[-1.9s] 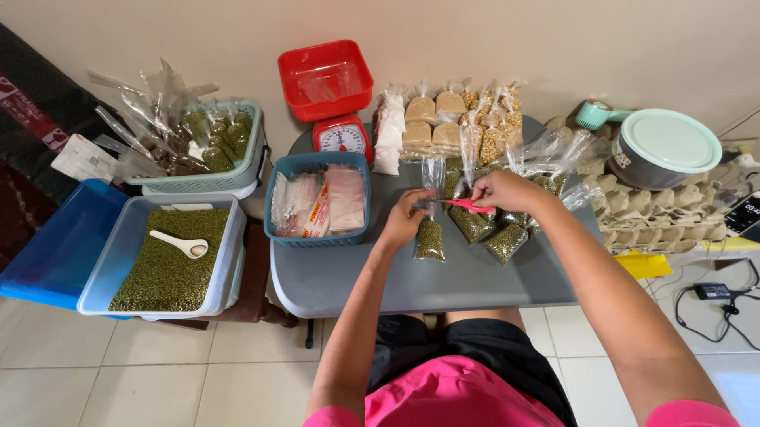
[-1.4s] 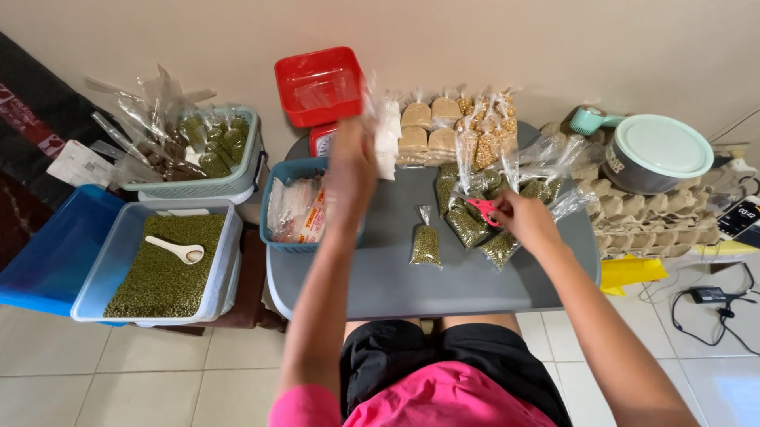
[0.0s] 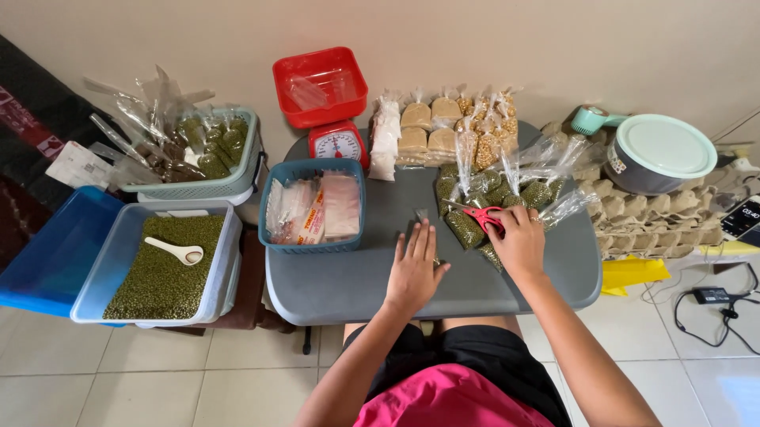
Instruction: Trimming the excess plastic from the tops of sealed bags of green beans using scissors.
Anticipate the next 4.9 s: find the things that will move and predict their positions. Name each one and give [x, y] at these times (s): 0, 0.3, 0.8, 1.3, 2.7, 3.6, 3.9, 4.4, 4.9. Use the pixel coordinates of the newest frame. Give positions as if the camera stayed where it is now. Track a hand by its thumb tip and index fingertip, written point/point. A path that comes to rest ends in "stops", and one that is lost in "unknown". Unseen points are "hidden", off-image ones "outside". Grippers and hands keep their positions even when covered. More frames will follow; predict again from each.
small bag of green beans: [425, 246] [425, 247] [425, 241] [424, 234] [420, 239] [426, 239] [427, 239] [426, 240] [381, 187]
left hand: [450, 266]/[433, 229] [453, 268]/[432, 229] [440, 256]/[425, 214] [411, 237]/[409, 221] [440, 257]/[403, 219] [433, 248]/[415, 217] [433, 234]/[424, 219] [430, 233]/[422, 220] [394, 194]/[373, 170]
right hand: [489, 223]/[492, 217] [477, 232]/[477, 225] [444, 237]/[440, 226] [439, 242]/[437, 229] [441, 243]/[435, 229] [420, 262]/[430, 238] [423, 258]/[434, 238] [422, 257]/[433, 241] [424, 254]/[424, 238]

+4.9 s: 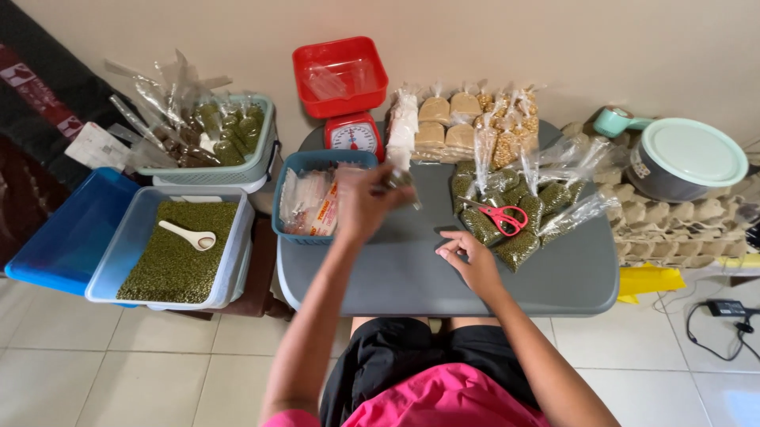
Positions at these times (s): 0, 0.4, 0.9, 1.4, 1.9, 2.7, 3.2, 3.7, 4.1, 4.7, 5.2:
red-handled scissors: [499, 216] [499, 216] [499, 216] [499, 216] [499, 216] [495, 211] [492, 217] [481, 217] [488, 230] stops
small bag of green beans: [399, 181] [231, 99] [204, 128] [207, 150] [211, 144] [216, 159] [216, 159] [216, 159] hidden hidden hidden
small bag of green beans: [480, 227] [480, 227] [480, 227] [480, 227] [480, 227] [477, 227] [467, 231] [420, 237] [430, 239] [440, 248] [443, 252]
clear plastic offcut: hidden hidden hidden hidden hidden hidden hidden [418, 181] [445, 184] [450, 189] [453, 183]
left hand: [413, 189]/[392, 164] [257, 98]/[226, 80] [225, 138]/[207, 126] [216, 156]/[209, 153] [219, 134]/[192, 123] [471, 224]/[456, 216] [477, 233]/[453, 221] [428, 235]/[420, 216] [441, 238]/[435, 219] [444, 224]/[445, 227] [447, 229]/[447, 230]
right hand: [438, 252]/[439, 235] [439, 252]/[438, 236] [440, 248]/[436, 233] [440, 247]/[436, 232] [438, 248]/[434, 233] [501, 225]/[500, 211] [503, 230]/[505, 219] [491, 235]/[496, 225] [446, 233]/[448, 227] [434, 205]/[436, 214] [448, 178]/[435, 184]

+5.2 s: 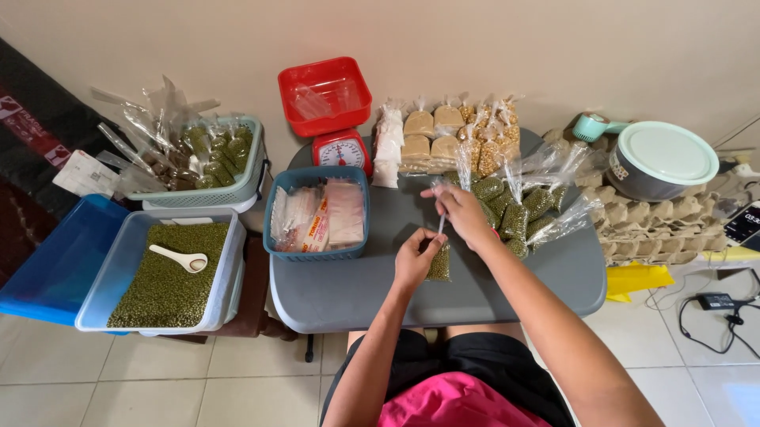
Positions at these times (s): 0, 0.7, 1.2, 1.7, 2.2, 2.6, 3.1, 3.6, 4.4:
small bag of green beans: [438, 261] [443, 260] [444, 261] [444, 261] [444, 261] [440, 255] [445, 241] [443, 242] [436, 235]
clear plastic offcut: [444, 193] [447, 194] [450, 194] [452, 194] [453, 194] [432, 190] [416, 186] [411, 190] [430, 177]
left hand: [441, 238]/[441, 239] [444, 238]/[444, 239] [446, 239]/[447, 240] [447, 240]/[448, 241] [447, 239]/[448, 239] [441, 231]/[443, 232] [441, 226]/[439, 216] [438, 225]/[441, 215] [432, 225]/[425, 212]
right hand: [439, 189]/[426, 195] [442, 172]/[427, 186] [447, 169]/[435, 190] [448, 167]/[438, 191] [450, 170]/[438, 190] [455, 199]/[454, 188] [438, 239]/[442, 233] [437, 244]/[442, 234] [439, 242]/[446, 223]

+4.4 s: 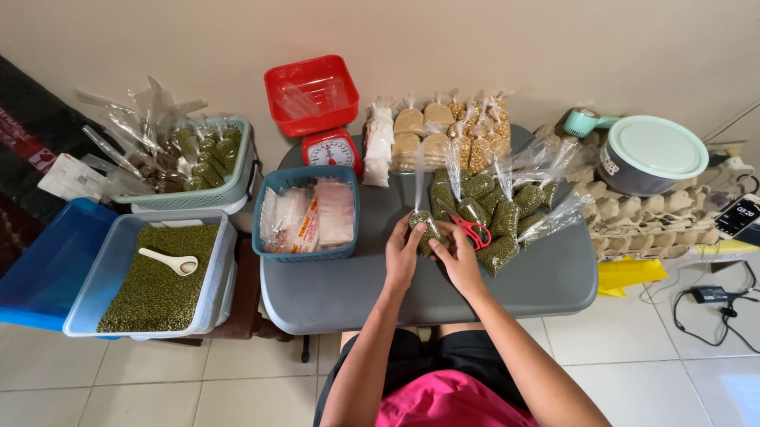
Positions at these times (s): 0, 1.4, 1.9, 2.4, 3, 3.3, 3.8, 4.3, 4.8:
small bag of green beans: [426, 232] [424, 237] [425, 238] [423, 237] [427, 239] [426, 243] [426, 243] [423, 234] [416, 246]
clear plastic offcut: [419, 174] [444, 186] [442, 183] [427, 183] [431, 182] [430, 179] [438, 182] [417, 194] [390, 200]
left hand: [421, 223]/[415, 209] [409, 216]/[427, 213] [417, 219]/[427, 214] [429, 221]/[429, 219] [418, 230]/[412, 208] [447, 249]/[432, 218] [439, 254]/[432, 216] [430, 240]/[417, 225] [439, 251]/[423, 222]
right hand: [429, 239]/[436, 221] [425, 246]/[425, 241] [427, 244]/[425, 241] [423, 247]/[425, 239] [445, 231]/[444, 225] [459, 230]/[448, 232] [450, 230]/[451, 226] [472, 246]/[484, 233] [468, 236]/[479, 232]

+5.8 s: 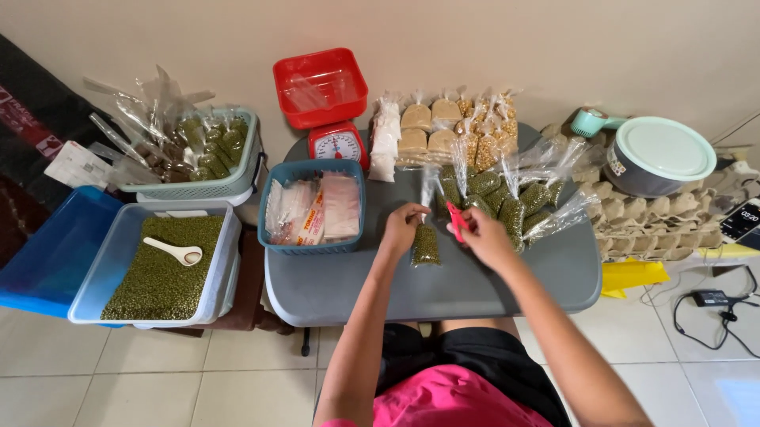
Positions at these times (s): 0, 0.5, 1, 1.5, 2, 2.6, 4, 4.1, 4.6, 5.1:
red-handled scissors: [456, 218] [469, 223] [461, 215] [460, 211] [463, 213] [462, 246] [454, 244] stops
small bag of green beans: [425, 244] [426, 247] [426, 246] [426, 247] [425, 248] [425, 244] [420, 240] [420, 240] [420, 226] [412, 234]
clear plastic offcut: [429, 184] [434, 183] [431, 182] [431, 181] [426, 180] [335, 67] [329, 87] stops
left hand: [418, 218]/[429, 213] [417, 227]/[433, 205] [417, 226]/[433, 198] [417, 223]/[432, 197] [415, 217]/[428, 197] [334, 95]/[336, 89] [447, 247]/[433, 216] [444, 248]/[434, 215] [426, 235]/[414, 214] [424, 227]/[417, 201]
right hand: [454, 230]/[458, 221] [479, 232]/[479, 230] [468, 222]/[468, 222] [466, 215]/[466, 214] [473, 220]/[472, 221] [459, 261]/[456, 240] [453, 257]/[455, 254] stops

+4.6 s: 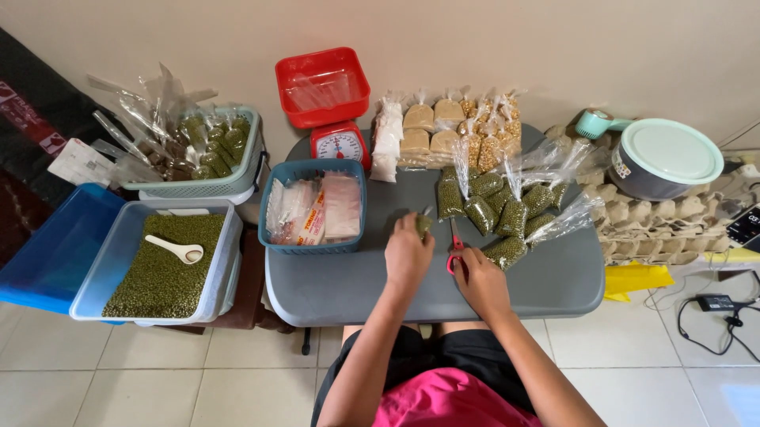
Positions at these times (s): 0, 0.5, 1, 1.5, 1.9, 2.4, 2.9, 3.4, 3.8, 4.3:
small bag of green beans: [422, 229] [413, 237] [416, 238] [410, 231] [418, 234] [419, 229] [371, 185] [202, 106] [220, 138] [223, 143]
left hand: [428, 238]/[416, 217] [426, 230]/[418, 204] [447, 246]/[424, 214] [416, 224]/[389, 206] [431, 238]/[415, 221] [434, 240]/[425, 217] [400, 195]/[384, 173] [220, 110]/[204, 90] [239, 142]/[225, 134] [232, 157]/[218, 131]

